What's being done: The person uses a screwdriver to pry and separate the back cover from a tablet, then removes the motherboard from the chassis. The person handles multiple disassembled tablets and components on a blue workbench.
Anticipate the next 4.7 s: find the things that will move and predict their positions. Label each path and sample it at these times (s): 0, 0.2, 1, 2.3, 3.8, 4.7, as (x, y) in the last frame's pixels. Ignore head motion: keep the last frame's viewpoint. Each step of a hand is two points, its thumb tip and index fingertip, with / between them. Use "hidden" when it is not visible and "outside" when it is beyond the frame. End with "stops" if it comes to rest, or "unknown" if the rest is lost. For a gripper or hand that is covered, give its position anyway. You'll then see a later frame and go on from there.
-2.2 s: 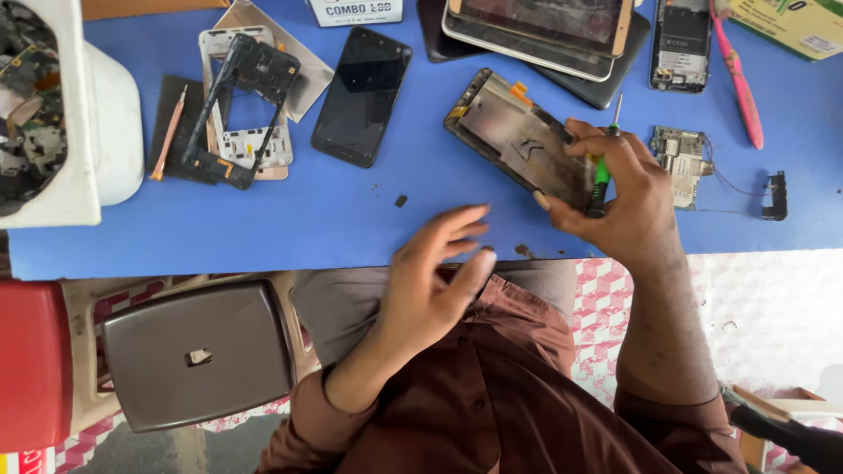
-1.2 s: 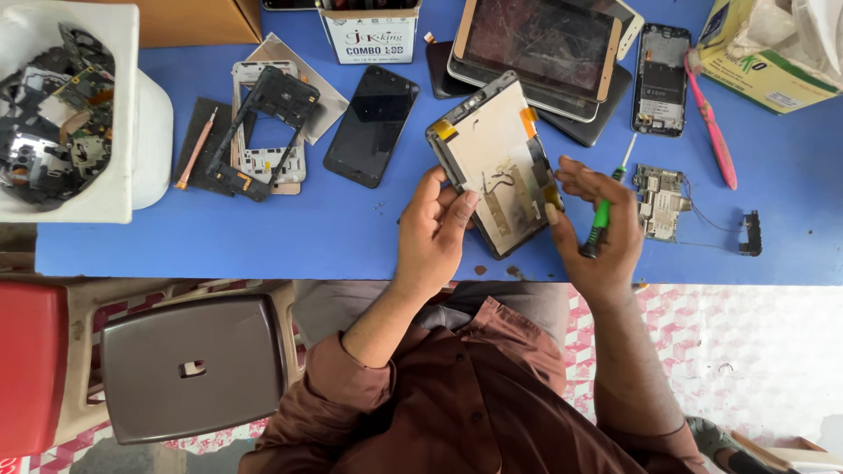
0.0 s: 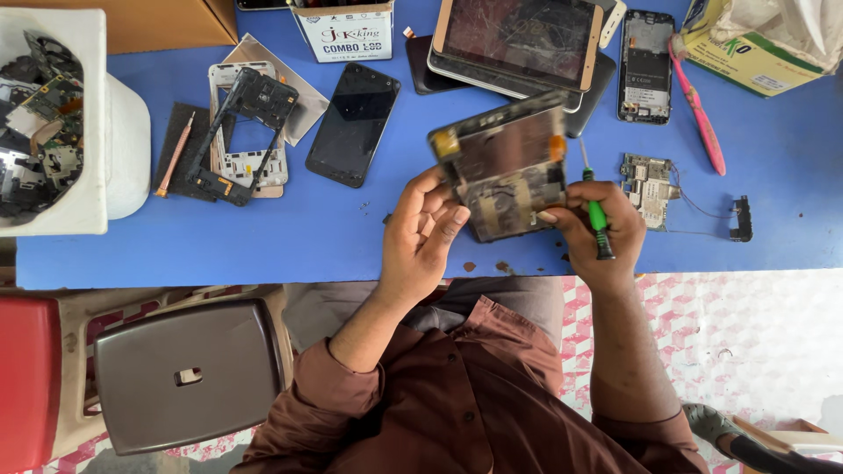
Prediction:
tablet screen assembly: (504, 169) (532, 155) (523, 201) (509, 172) stops
green and black screwdriver: (595, 208) (606, 208) (630, 184) (507, 257) (519, 232) (488, 267)
left hand: (461, 211)/(450, 168) (466, 211)/(454, 161) (434, 210)/(450, 177) (441, 204)/(450, 171) stops
right hand: (548, 207)/(570, 196) (557, 205)/(585, 197) (593, 172)/(599, 172) (473, 226)/(481, 212) (482, 221)/(481, 203) (457, 225)/(459, 217)

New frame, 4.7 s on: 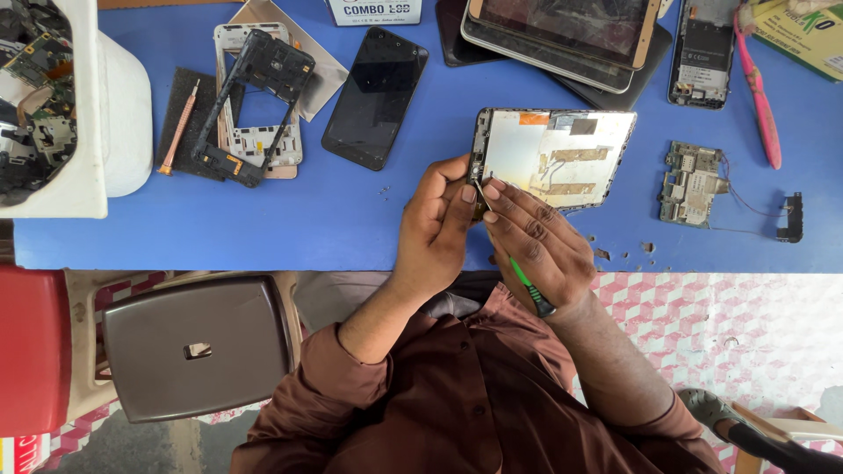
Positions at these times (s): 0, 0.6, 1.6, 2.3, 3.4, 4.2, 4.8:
green and black screwdriver: (519, 267) (515, 269) (515, 265) (529, 259) (532, 258) (563, 227) (535, 248)
right hand: (485, 218)/(490, 212) (494, 216)/(490, 211) (484, 217)/(487, 211) (496, 212)/(504, 204) (496, 212)/(505, 204) (527, 206)/(563, 190) (497, 209)/(527, 209)

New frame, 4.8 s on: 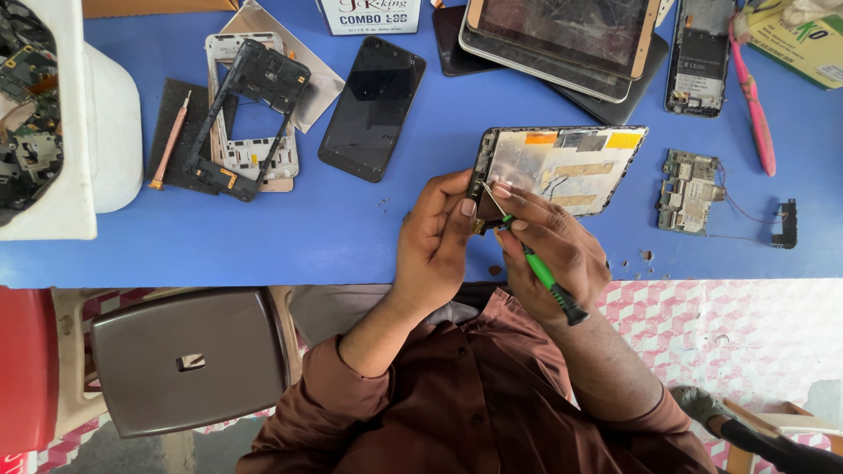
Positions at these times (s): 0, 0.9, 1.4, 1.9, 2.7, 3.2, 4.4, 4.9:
tablet screen assembly: (556, 172) (551, 177) (552, 171) (539, 172) (542, 174) (540, 173) (533, 166) (535, 166)
green and black screwdriver: (537, 263) (552, 253) (592, 204) (558, 251) (558, 240) (562, 231) (535, 230) (514, 265)
left hand: (469, 204)/(479, 174) (467, 205)/(480, 174) (470, 207)/(484, 176) (464, 200)/(471, 157) (465, 202)/(474, 160) (465, 200)/(473, 158) stops
right hand: (498, 223)/(529, 224) (509, 217)/(534, 214) (553, 188)/(564, 190) (528, 229)/(539, 223) (521, 217)/(532, 210) (527, 211)/(534, 205) (496, 228)/(491, 199) (486, 227)/(481, 218)

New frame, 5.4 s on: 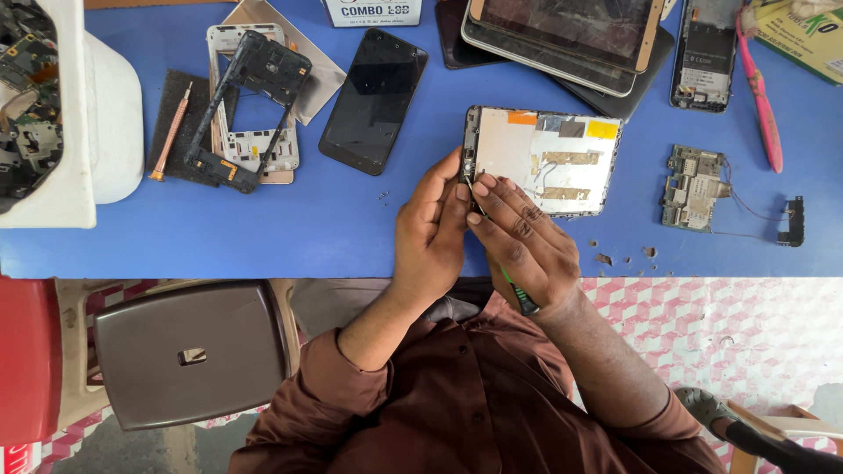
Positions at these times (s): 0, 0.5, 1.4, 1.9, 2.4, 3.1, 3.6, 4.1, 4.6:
tablet screen assembly: (540, 162) (536, 161) (535, 162) (532, 163) (532, 164) (527, 161) (521, 160) (522, 161) (514, 171)
green and black screwdriver: (508, 276) (511, 287) (513, 288) (508, 265) (510, 265) (522, 179) (508, 187) (536, 188) (700, 237)
tiny dark electronic component: hidden hidden hidden hidden (463, 167) (461, 172) (451, 175) (547, 185) (631, 194)
left hand: (462, 191)/(469, 149) (458, 189)/(465, 146) (458, 186)/(464, 145) (461, 185)/(464, 150) (465, 181)/(464, 151) (463, 185)/(462, 158) (459, 185)/(459, 155) (461, 186)/(463, 159) (441, 191)/(437, 164)
right hand: (485, 215)/(474, 208) (476, 215)/(467, 206) (477, 213)/(469, 205) (483, 212)/(480, 203) (482, 225)/(486, 212) (471, 185)/(481, 165) (462, 193)/(466, 181) (477, 187)/(493, 182) (642, 211)/(675, 213)

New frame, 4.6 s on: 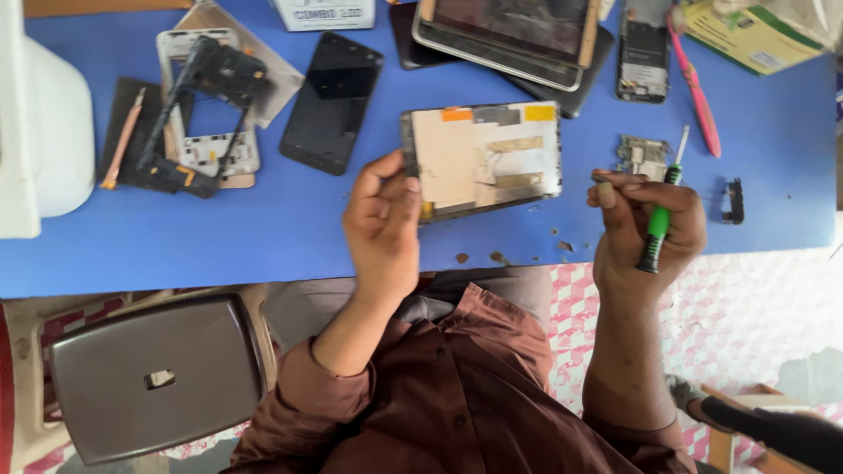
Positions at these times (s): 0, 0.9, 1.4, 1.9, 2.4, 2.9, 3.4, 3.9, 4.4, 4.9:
tablet screen assembly: (483, 159) (234, 180) (444, 198) (469, 175) (477, 174) (480, 173) (484, 172) (480, 173) (479, 161) (470, 162)
green and black screwdriver: (663, 211) (675, 206) (647, 163) (643, 167) (655, 172) (705, 173) (721, 206) (702, 234) (687, 238) (591, 251)
tiny dark electronic component: (595, 175) (614, 173) (602, 141) (604, 145) (613, 149) (651, 149) (671, 181) hidden hidden hidden
left hand: (414, 183)/(408, 157) (139, 285)/(119, 248) (366, 237)/(357, 201) (399, 201)/(394, 170) (408, 201)/(401, 168) (412, 200)/(404, 165) (419, 198)/(409, 165) (417, 196)/(408, 163) (415, 197)/(404, 159) (408, 201)/(395, 162)
right hand: (607, 190)/(638, 190) (626, 178)/(650, 183) (607, 147)/(619, 147) (615, 158)/(620, 155) (610, 168)/(632, 154) (654, 157)/(673, 156) (672, 191)/(689, 187) (630, 220)/(679, 206) (630, 212)/(661, 206) (565, 242)/(570, 243)

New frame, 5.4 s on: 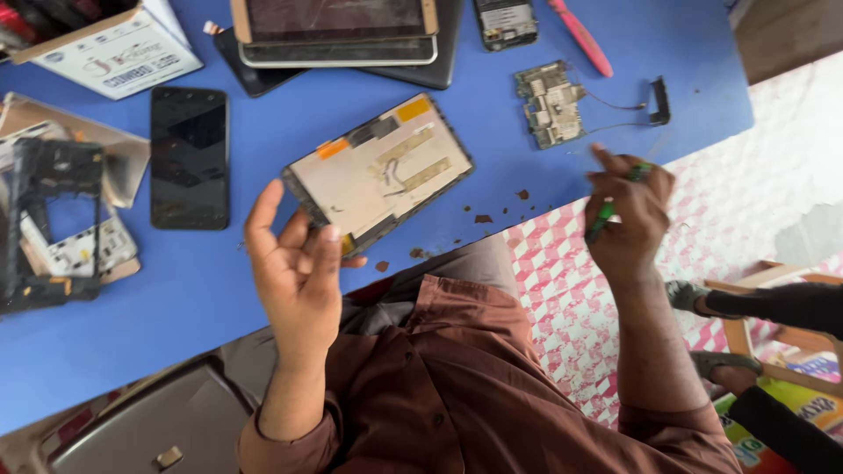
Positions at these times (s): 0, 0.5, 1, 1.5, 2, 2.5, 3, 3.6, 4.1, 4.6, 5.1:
tablet screen assembly: (379, 174) (379, 175) (368, 182) (499, 75) (452, 115) (384, 192) (395, 181) stops
green and black screwdriver: (615, 204) (520, 187) (414, 208) (576, 131) (537, 133) (434, 238) (587, 180) (538, 153) (547, 150) (583, 142) (598, 142)
left hand: (331, 231)/(283, 188) (371, 254)/(261, 181) (357, 249)/(258, 187) (359, 246)/(285, 191) (363, 239)/(331, 192) (345, 237)/(308, 187) (349, 227)/(313, 184) (345, 228)/(309, 184) (342, 226)/(309, 181) (341, 222)/(305, 177) (340, 225)/(299, 178)
right hand: (601, 180)/(597, 185) (489, 176)/(489, 156) (377, 252)/(372, 202) (548, 94)/(552, 117) (513, 106)/(505, 127) (397, 252)/(400, 243) (640, 208)/(574, 134) (514, 130)/(524, 115) (518, 130)/(517, 121) (566, 121)/(556, 112) (594, 123)/(579, 116)

